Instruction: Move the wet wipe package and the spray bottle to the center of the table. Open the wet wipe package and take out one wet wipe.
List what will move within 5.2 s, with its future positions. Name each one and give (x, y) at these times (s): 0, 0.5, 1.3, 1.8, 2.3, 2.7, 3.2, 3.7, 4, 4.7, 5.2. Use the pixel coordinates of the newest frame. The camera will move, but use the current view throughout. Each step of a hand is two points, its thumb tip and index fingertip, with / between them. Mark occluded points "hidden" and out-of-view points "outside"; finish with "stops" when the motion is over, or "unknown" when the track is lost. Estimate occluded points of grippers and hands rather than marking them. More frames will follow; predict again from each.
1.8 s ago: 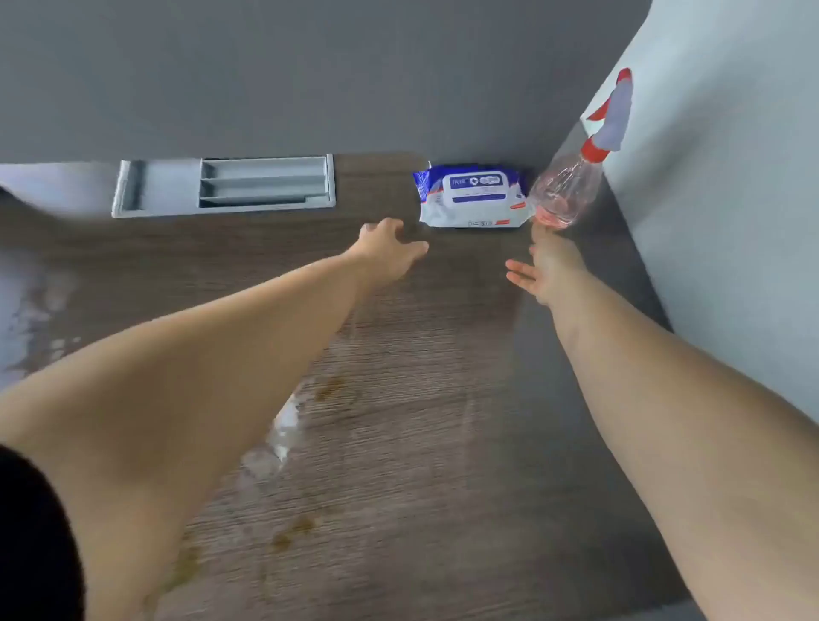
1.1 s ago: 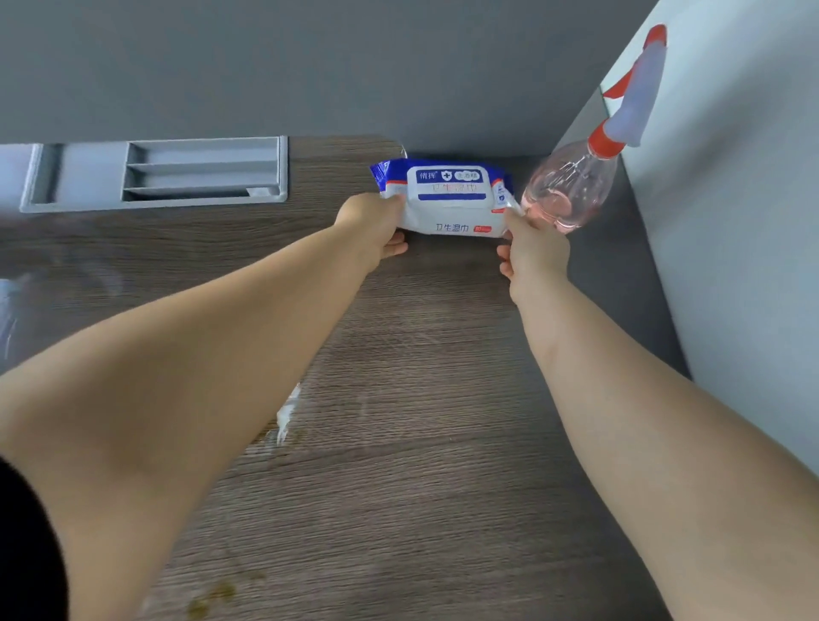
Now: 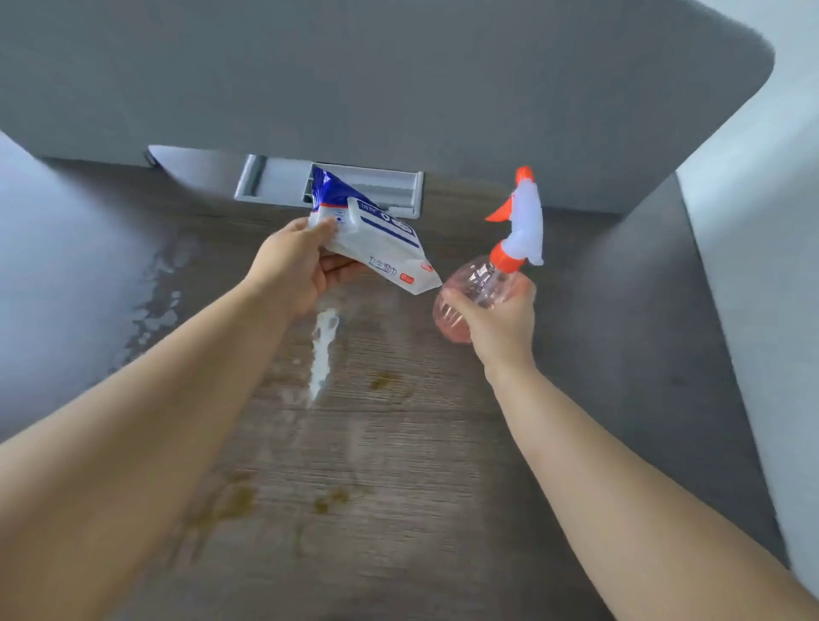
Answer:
blue and white wet wipe package: (371, 234) outside outside outside outside outside outside outside outside outside outside
pink spray bottle: (494, 271) (146, 332) (3, 318) outside stops
left hand: (334, 222)/(338, 219) outside outside outside outside outside outside outside outside outside outside
right hand: (442, 290)/(494, 269) (103, 369)/(171, 333) (19, 381)/(88, 336) outside outside outside outside outside outside/(4, 375) outside/(16, 370) outside

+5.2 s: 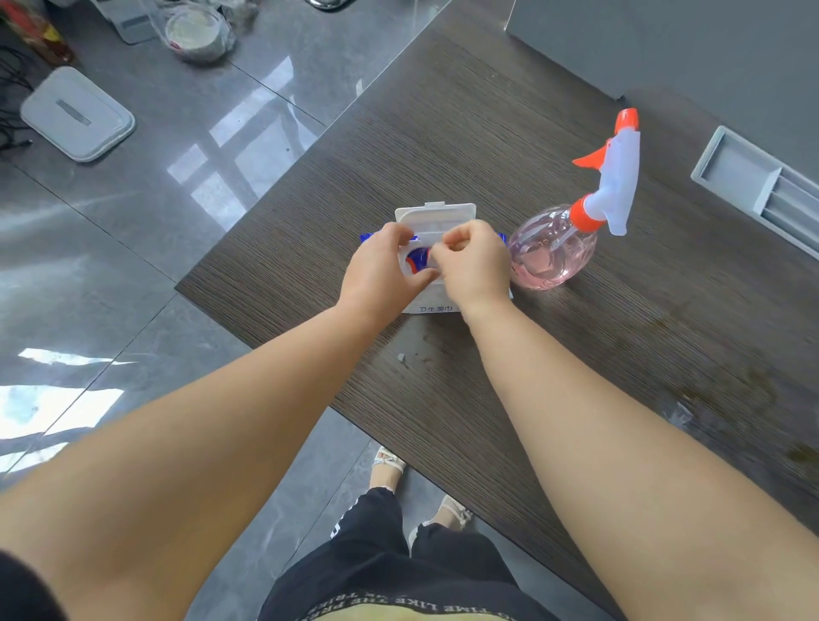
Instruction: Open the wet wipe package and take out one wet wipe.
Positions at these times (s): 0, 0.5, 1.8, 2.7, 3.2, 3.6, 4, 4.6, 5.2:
white wet wipe: hidden hidden hidden hidden hidden (422, 256) (433, 241) (441, 213) hidden
left hand: (434, 265)/(411, 233) (438, 254)/(427, 253) (388, 242)/(393, 246) (387, 241)/(391, 242) (389, 243)/(394, 245) (392, 237)/(396, 239) (390, 242)/(411, 244) (392, 244)/(403, 219) (418, 283)/(425, 286)
right hand: (440, 247)/(443, 238) (431, 251)/(453, 237) (420, 255)/(427, 254) (436, 251)/(422, 249) (424, 255)/(425, 257) (431, 245)/(429, 244) (439, 224)/(442, 224) (469, 204)/(479, 190) (454, 284)/(428, 254)

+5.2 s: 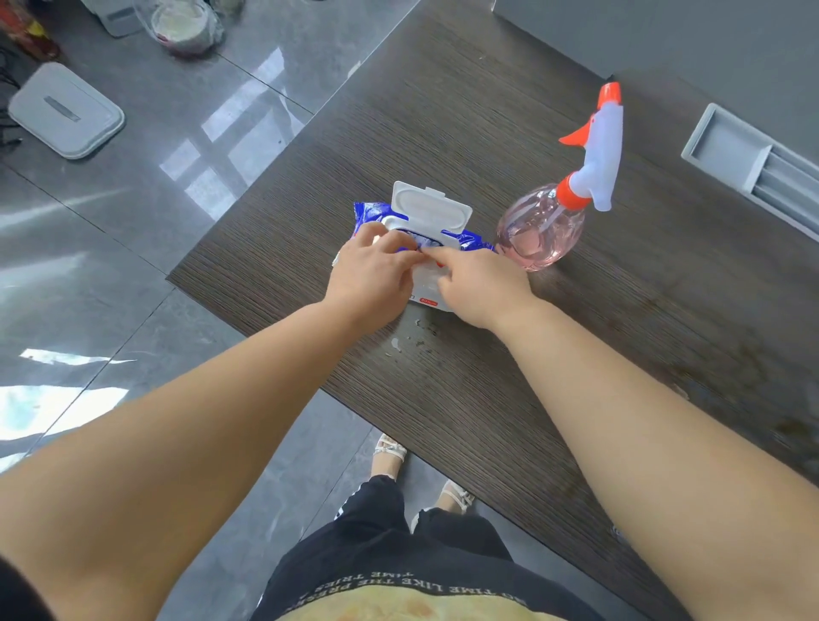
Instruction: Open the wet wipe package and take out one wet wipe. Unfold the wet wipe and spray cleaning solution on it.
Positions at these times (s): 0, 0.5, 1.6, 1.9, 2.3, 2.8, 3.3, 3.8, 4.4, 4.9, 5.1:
white wet wipe: hidden hidden (461, 326) (493, 324) (533, 330) (537, 359) (545, 364) (534, 357) (513, 372) (481, 374) (470, 377)
left hand: (409, 266)/(417, 269) (366, 231)/(375, 210) (432, 282)/(431, 241) (496, 310)/(487, 313) (520, 283)/(508, 300) (525, 301)/(525, 319) (566, 331)/(565, 354) (474, 341)/(487, 344) (481, 351)/(473, 357) (423, 327)/(415, 337) (420, 336)/(409, 346)
right hand: (445, 266)/(419, 237) (451, 234)/(435, 235) (444, 304)/(446, 276) (491, 320)/(495, 279) (552, 336)/(567, 317) (560, 350)/(520, 345) (553, 348)/(554, 341) (576, 349)/(603, 356) (549, 361)/(562, 340) (525, 398)/(551, 351) (510, 405)/(533, 357)

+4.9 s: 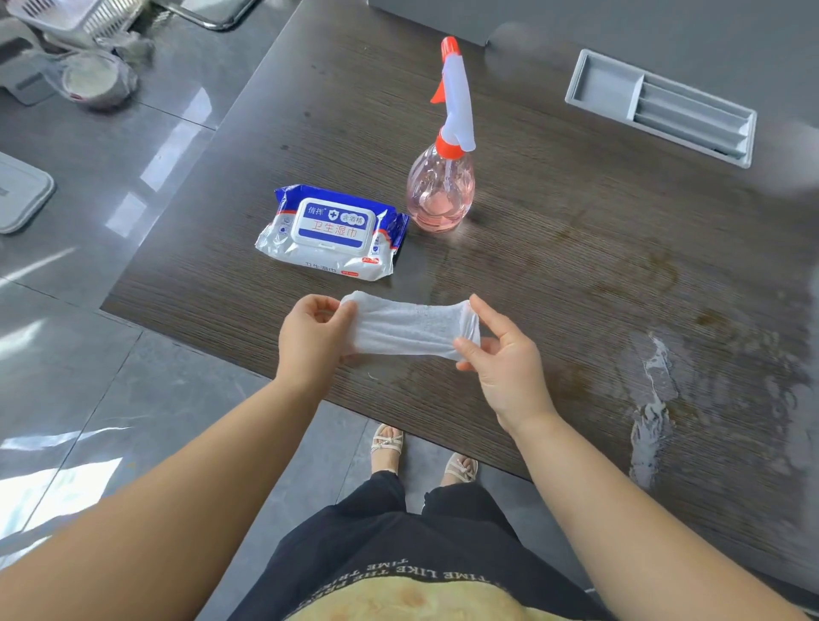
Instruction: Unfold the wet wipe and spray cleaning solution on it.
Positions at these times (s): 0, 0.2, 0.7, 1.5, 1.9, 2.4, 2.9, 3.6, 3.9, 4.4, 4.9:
pink spray bottle: (445, 163) (445, 163) (445, 163) (445, 163) (445, 163) (445, 163) (445, 163) (495, 209) (505, 314) (464, 462) (424, 470)
white wet wipe: (409, 327) (403, 334) (393, 338) (409, 336) (409, 337) (403, 334) stops
left hand: (351, 298)/(344, 309) (351, 307)/(343, 319) (341, 312)/(326, 324) (377, 359)/(378, 329) (378, 360)/(371, 317) (362, 348)/(360, 335) (371, 326)/(368, 291) (392, 241)/(387, 212) (384, 255)/(385, 233) (349, 372)/(359, 335) (338, 382)/(362, 336)
right hand: (456, 341)/(471, 293) (448, 352)/(460, 305) (440, 357)/(449, 303) (445, 354)/(456, 301) (482, 346)/(482, 306) (445, 359)/(444, 319) (443, 309)/(460, 252) (464, 153)/(472, 117) (480, 235)/(474, 205) (420, 374)/(423, 328) (379, 392)/(377, 386)

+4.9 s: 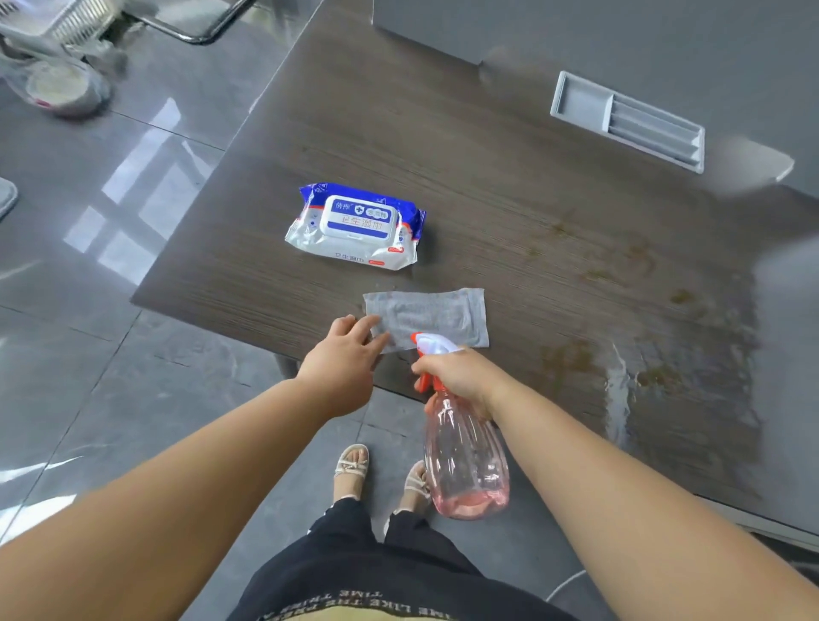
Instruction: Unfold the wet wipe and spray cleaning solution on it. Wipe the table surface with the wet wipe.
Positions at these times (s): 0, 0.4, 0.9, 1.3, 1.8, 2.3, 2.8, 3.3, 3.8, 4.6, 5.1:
pink spray bottle: (461, 435) (467, 419) (499, 422) (508, 424) (445, 402) (482, 418) (498, 285) (473, 175) (456, 155) stops
white wet wipe: (425, 316) (425, 316) (425, 316) (425, 316) (425, 316) (425, 316) (425, 316) (425, 316) (425, 316) (424, 317) (388, 312)
left hand: (370, 364)/(389, 322) (371, 364)/(392, 321) (373, 365)/(391, 323) (377, 370)/(391, 325) (376, 373)/(387, 329) (371, 323)/(371, 298) (389, 305)/(334, 270) (397, 303)/(336, 272) (396, 311)/(336, 265) (373, 316)/(352, 299) (367, 303)/(376, 322)
right hand: (413, 369)/(410, 364) (429, 350)/(425, 330) (457, 354)/(450, 336) (465, 360)/(459, 337) (392, 340)/(393, 343) (421, 357)/(422, 345) (481, 214)/(489, 183) (455, 144)/(492, 115) (425, 183)/(475, 145) (474, 300)/(477, 309) (375, 321)/(378, 315)

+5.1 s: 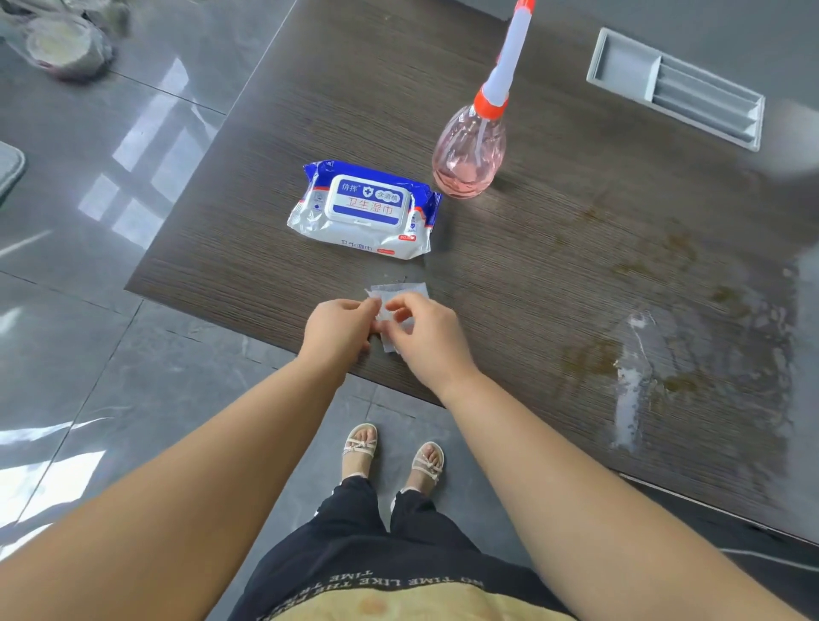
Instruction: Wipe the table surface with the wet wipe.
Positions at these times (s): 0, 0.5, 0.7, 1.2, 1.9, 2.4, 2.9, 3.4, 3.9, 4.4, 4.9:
white wet wipe: (398, 309) (404, 318) (404, 318) (408, 312) (394, 311) (399, 312) (400, 306) (390, 312) (503, 370) (607, 412) (595, 333)
left hand: (376, 297)/(385, 317) (392, 295)/(385, 306) (395, 298)/(382, 305) (403, 304)/(383, 304) (374, 345)/(384, 330) (364, 331)/(376, 306) (356, 343)/(368, 324) (357, 330)/(360, 313) (455, 376)/(459, 363) (486, 371)/(496, 332) (455, 336)/(451, 300)
right hand: (384, 316)/(388, 309) (422, 300)/(417, 288) (411, 293)/(417, 287) (429, 293)/(431, 278) (403, 306)/(404, 311) (419, 332)/(400, 330) (378, 352)/(364, 317) (399, 330)/(402, 314) (468, 397)/(487, 359) (544, 426)/(569, 389) (516, 350)/(553, 311)

